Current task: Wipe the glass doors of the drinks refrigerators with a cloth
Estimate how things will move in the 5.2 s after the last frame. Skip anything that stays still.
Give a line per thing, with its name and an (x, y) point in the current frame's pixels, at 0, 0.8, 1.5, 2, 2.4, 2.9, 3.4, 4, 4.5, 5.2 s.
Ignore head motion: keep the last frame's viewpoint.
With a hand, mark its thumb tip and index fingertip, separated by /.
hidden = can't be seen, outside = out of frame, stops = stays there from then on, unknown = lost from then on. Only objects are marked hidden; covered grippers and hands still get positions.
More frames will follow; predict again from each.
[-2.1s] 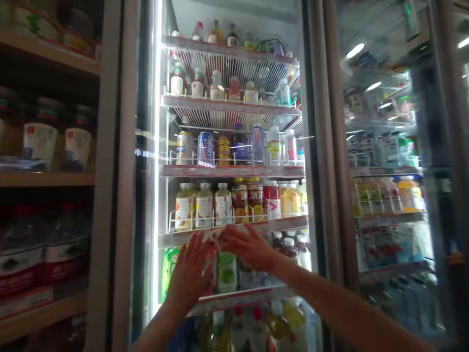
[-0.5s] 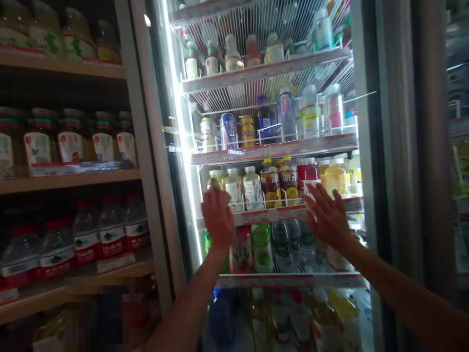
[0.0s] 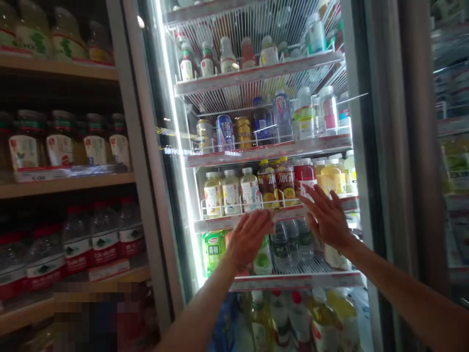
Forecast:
small brownish cleaning cloth: (258, 222) (248, 203) (234, 211) (201, 213) (264, 225) (269, 173) (304, 186) (366, 224) (356, 216) (302, 244)
left hand: (242, 224)/(251, 210) (240, 215)/(248, 201) (226, 225)/(234, 211) (219, 236)/(225, 223) (251, 228)/(262, 216) (282, 204)/(290, 186) (298, 207)/(295, 183) (281, 224)/(268, 201) (279, 252)/(272, 230) (274, 267)/(271, 245)
right hand: (307, 212)/(300, 196) (310, 214)/(303, 198) (310, 214)/(303, 199) (311, 214)/(302, 198) (310, 214)/(304, 198) (332, 224)/(329, 204) (305, 215)/(301, 193) (354, 224)/(359, 208) (348, 233)/(350, 216) (301, 246)/(289, 230)

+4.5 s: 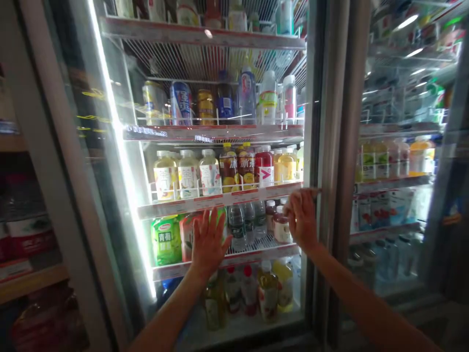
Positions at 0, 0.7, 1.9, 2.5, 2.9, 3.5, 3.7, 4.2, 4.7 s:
small brownish cleaning cloth: (298, 199) (251, 226) (241, 187) (294, 231) (294, 237) (254, 213) (240, 220) (214, 223) (174, 256)
left hand: (231, 235)/(224, 214) (226, 250)/(223, 229) (211, 259)/(215, 240) (208, 258)/(194, 239) (210, 259)/(195, 240) (208, 260)/(196, 242) (208, 261)/(197, 242) (184, 268)/(182, 246) (145, 290)/(139, 268)
right hand: (291, 215)/(293, 199) (251, 227)/(241, 213) (237, 222)/(228, 209) (289, 232)/(289, 217) (288, 239)/(288, 223) (253, 232)/(243, 217) (242, 238)/(230, 226) (217, 243)/(203, 232) (174, 268)/(157, 262)

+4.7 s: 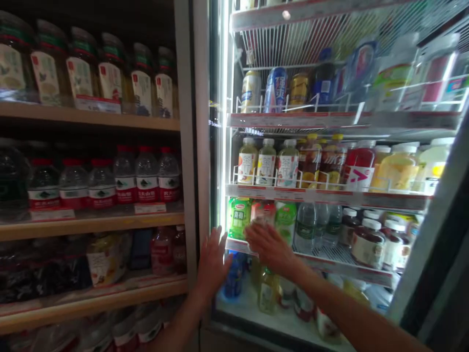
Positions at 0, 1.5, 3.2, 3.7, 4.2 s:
small brownish cleaning cloth: (256, 232) (269, 245) hidden (407, 250) (390, 235)
left hand: (228, 251)/(227, 232) (252, 264)/(256, 242) (279, 274)/(281, 249) (304, 267)/(311, 247) (418, 277)/(420, 244)
right hand: (255, 242)/(243, 232) (274, 266)/(262, 256) unknown

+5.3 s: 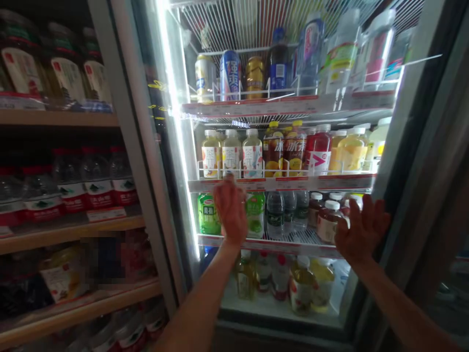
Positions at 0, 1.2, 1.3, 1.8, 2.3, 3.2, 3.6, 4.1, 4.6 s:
small brownish cleaning cloth: (227, 188) (205, 202) (254, 215) (213, 211) (196, 197) (217, 174) (190, 160) (247, 165) (257, 166)
left hand: (246, 206)/(248, 189) (221, 214)/(219, 198) (241, 225)/(250, 214) (220, 226)/(222, 214) (216, 215)/(215, 200) (218, 192)/(221, 176) (211, 185)/(211, 168) (239, 184)/(249, 168) (255, 190)/(267, 174)
right hand: (339, 218)/(352, 200) (330, 219)/(343, 199) (317, 216)/(323, 197) (308, 212)/(310, 194) (308, 212)/(311, 194) (308, 213)/(310, 195) (308, 212)/(311, 195) (308, 214)/(311, 196) (309, 218)/(313, 200)

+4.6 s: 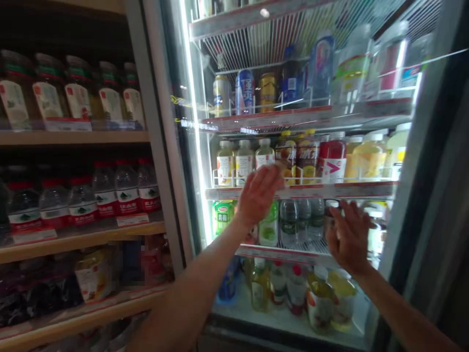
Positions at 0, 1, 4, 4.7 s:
small brownish cleaning cloth: (274, 174) (403, 187) (217, 242) (225, 272)
left hand: (273, 197)/(285, 182) (400, 209)/(419, 198) (223, 279)/(215, 256) (209, 293)/(210, 269)
right hand: (329, 226)/(333, 208) (447, 258)/outside (223, 247)/(216, 237) (233, 271)/(219, 267)

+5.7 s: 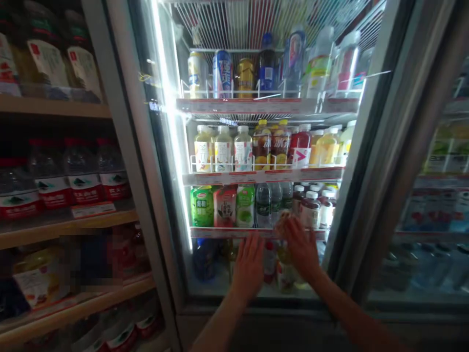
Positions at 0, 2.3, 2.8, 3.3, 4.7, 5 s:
small brownish cleaning cloth: (286, 224) hidden (206, 199) (213, 177) (230, 144) (252, 150)

